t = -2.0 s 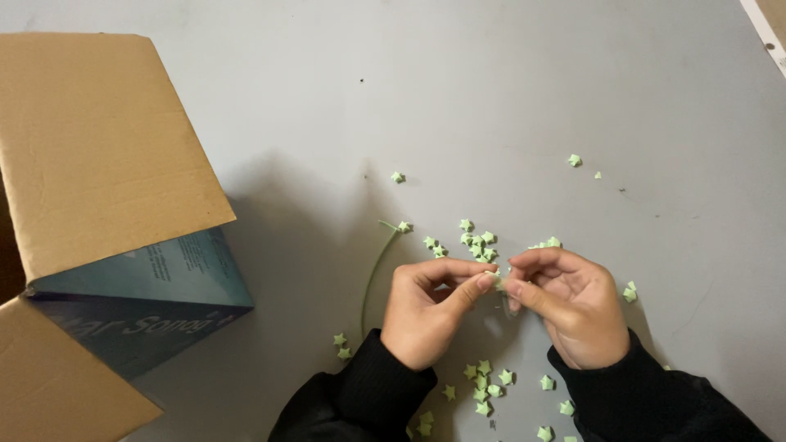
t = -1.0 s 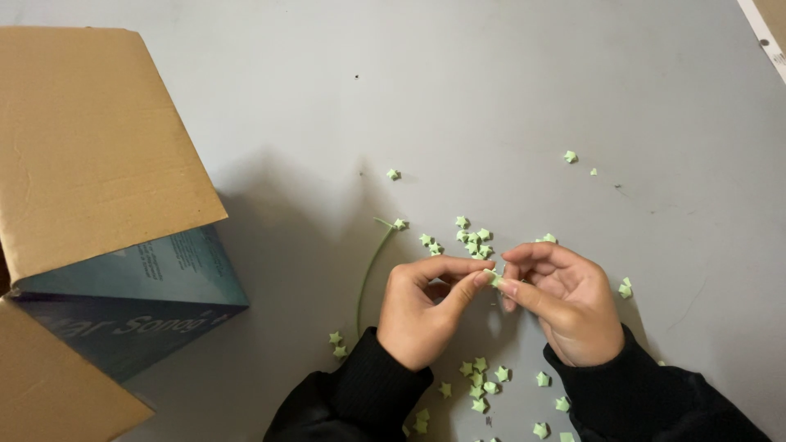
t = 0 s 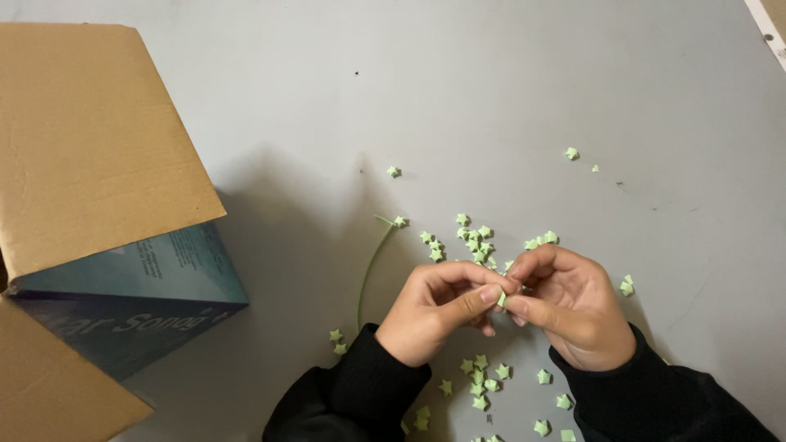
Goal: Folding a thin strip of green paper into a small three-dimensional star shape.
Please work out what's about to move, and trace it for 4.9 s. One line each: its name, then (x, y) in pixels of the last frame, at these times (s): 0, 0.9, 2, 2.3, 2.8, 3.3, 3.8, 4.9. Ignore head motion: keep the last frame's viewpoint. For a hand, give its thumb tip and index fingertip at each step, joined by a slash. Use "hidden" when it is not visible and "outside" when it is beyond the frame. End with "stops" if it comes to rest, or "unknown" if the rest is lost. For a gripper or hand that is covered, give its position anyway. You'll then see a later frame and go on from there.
green folded paper star: (502, 298) (496, 278) (494, 274) (493, 274) (496, 275) (506, 282) stops
left hand: (498, 291)/(513, 290) (488, 266)/(491, 280) (495, 276)/(491, 282) (492, 274)/(488, 280) (490, 273)/(491, 277) (487, 274)/(477, 275) (482, 283)/(483, 290) (486, 283)/(492, 281)
right hand: (512, 303)/(517, 280) (505, 284)/(495, 267) (494, 289)/(493, 266) (490, 289)/(492, 265) (495, 274)/(494, 265) (507, 298)/(510, 275) stops

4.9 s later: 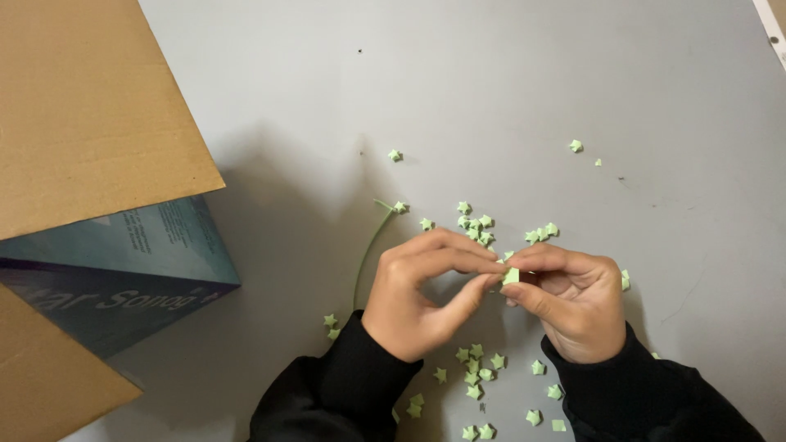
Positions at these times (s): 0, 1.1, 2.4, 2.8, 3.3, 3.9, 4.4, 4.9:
green folded paper star: (511, 276) (507, 293) (511, 285) (512, 283) (509, 284) (506, 286) (506, 298) (509, 297)
left hand: (494, 274)/(501, 273) (499, 311)/(490, 281) (491, 296)/(495, 292) (490, 291)/(496, 290) (487, 285)/(494, 288) (488, 290)/(495, 292) (504, 304)/(500, 298) (512, 297)/(498, 288)
right hand: (508, 289)/(513, 269) (510, 310)/(510, 282) (511, 301)/(511, 274) (510, 300)/(512, 273) (509, 301)/(510, 274) (507, 301)/(507, 281) (505, 318)/(506, 294) (506, 317)/(505, 294)

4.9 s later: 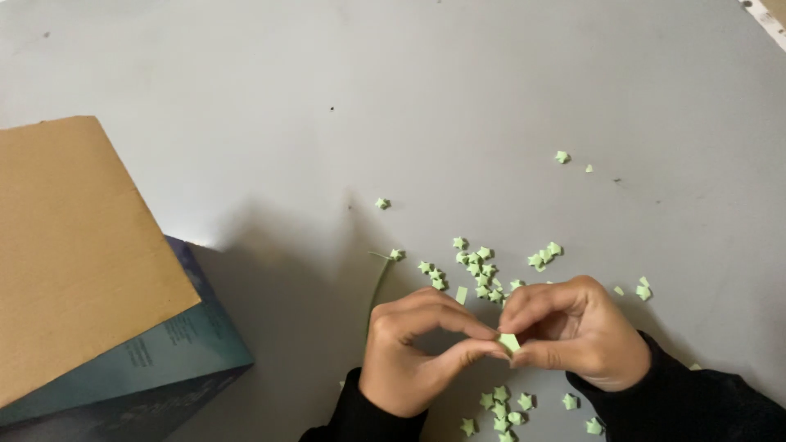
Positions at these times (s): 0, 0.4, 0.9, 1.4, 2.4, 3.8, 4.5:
green folded paper star: (508, 343) (503, 342) (501, 340) (502, 333) (504, 329) (497, 323) (500, 324)
left hand: (507, 350)/(491, 340) (494, 346)/(488, 340) (493, 352)/(484, 336) (487, 333)/(482, 325) (489, 338)/(490, 324) (489, 321)/(486, 317) (485, 319)/(492, 327)
right hand: (512, 361)/(507, 336) (511, 358)/(505, 334) (505, 353)/(500, 333) (504, 350)/(500, 326) (508, 342)/(505, 322) (493, 337)/(496, 318) (500, 338)/(502, 315)

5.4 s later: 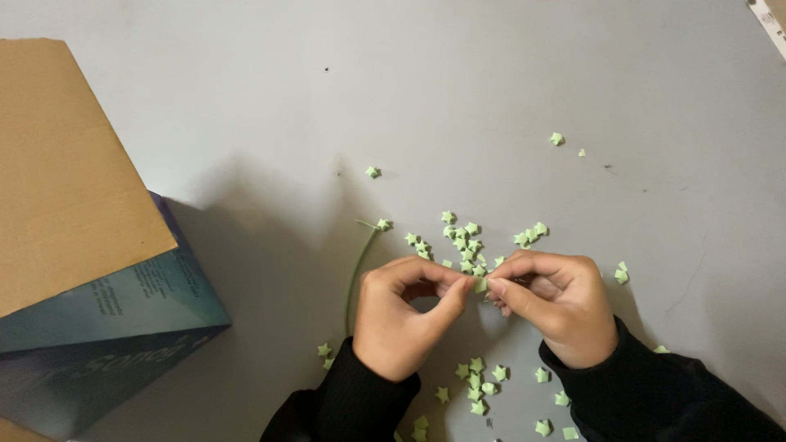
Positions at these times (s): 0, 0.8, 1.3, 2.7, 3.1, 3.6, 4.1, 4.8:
green folded paper star: (481, 284) (479, 301) (478, 295) (477, 307) (478, 293) (479, 289) (474, 298) (470, 302)
left hand: (470, 280)/(466, 289) (485, 306)/(492, 292) (491, 304)/(490, 282) (494, 303)/(488, 294) (493, 309)/(476, 283) (476, 293)/(481, 274) (483, 300)/(477, 290) (482, 298)/(473, 297)
right hand: (494, 284)/(488, 287) (494, 294)/(493, 296) (495, 292)/(481, 290) (494, 299)/(496, 309) (493, 289)/(490, 301) (493, 288)/(487, 297) (485, 293)/(485, 303) (484, 295)/(486, 308)

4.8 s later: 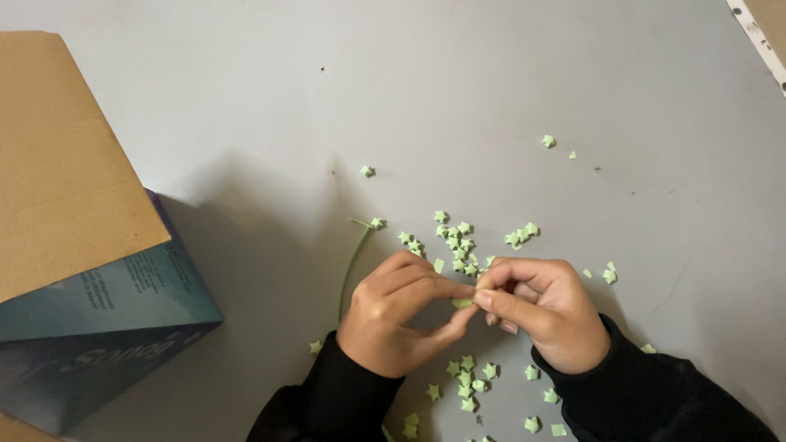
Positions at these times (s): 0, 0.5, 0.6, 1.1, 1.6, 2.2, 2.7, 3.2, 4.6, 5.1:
green folded paper star: (464, 301) (472, 292) (472, 290) (485, 261) (474, 277) (483, 277) (483, 279) (482, 283) (489, 296) (492, 301)
left hand: (477, 297)/(468, 295) (476, 300)/(471, 287) (476, 300)/(470, 286) (463, 274)/(461, 271) (465, 277)/(475, 272) (468, 278)/(466, 276) (460, 275)/(465, 281) (457, 278)/(463, 283) (469, 290)/(469, 298) (470, 292)/(471, 299)
right hand: (479, 295)/(480, 307) (488, 291)/(483, 303) (488, 289)/(482, 297) (489, 266)/(484, 267) (468, 286)/(477, 262) (480, 287)/(482, 263) (481, 292)/(481, 267) (477, 294)/(477, 268) (486, 312)/(487, 291) (495, 315)/(484, 289)

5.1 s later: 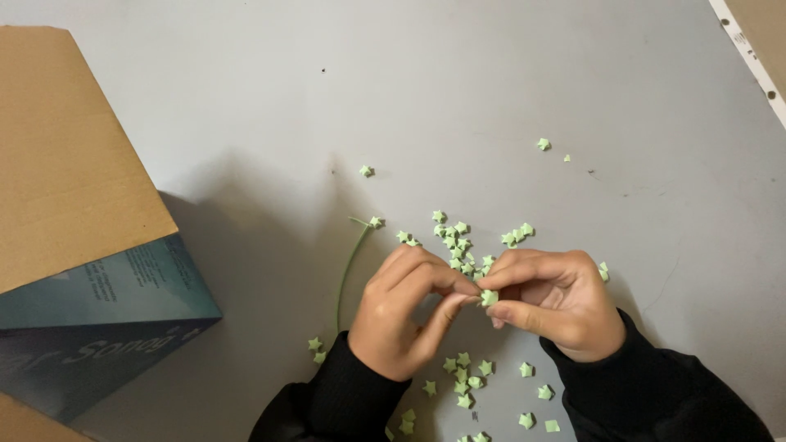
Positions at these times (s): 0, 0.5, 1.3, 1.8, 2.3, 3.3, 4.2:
green folded paper star: (489, 297) (490, 293) (490, 299) (493, 296) (489, 295) (466, 219) (466, 219)
long green paper strip: (340, 295) (340, 295) (340, 295) (340, 295) (340, 295) (459, 267) (478, 282)
left hand: (467, 288)/(468, 295) (470, 289)/(472, 294) (470, 291)/(470, 295) (473, 293)/(477, 297) (467, 290)/(469, 298) (445, 281)/(440, 282) (477, 314)/(476, 307)
right hand: (492, 312)/(481, 287) (487, 310)/(488, 290) (492, 313)/(480, 287) (490, 316)/(494, 292) (483, 316)/(486, 292) (478, 290)/(473, 272) (491, 281)/(484, 288)

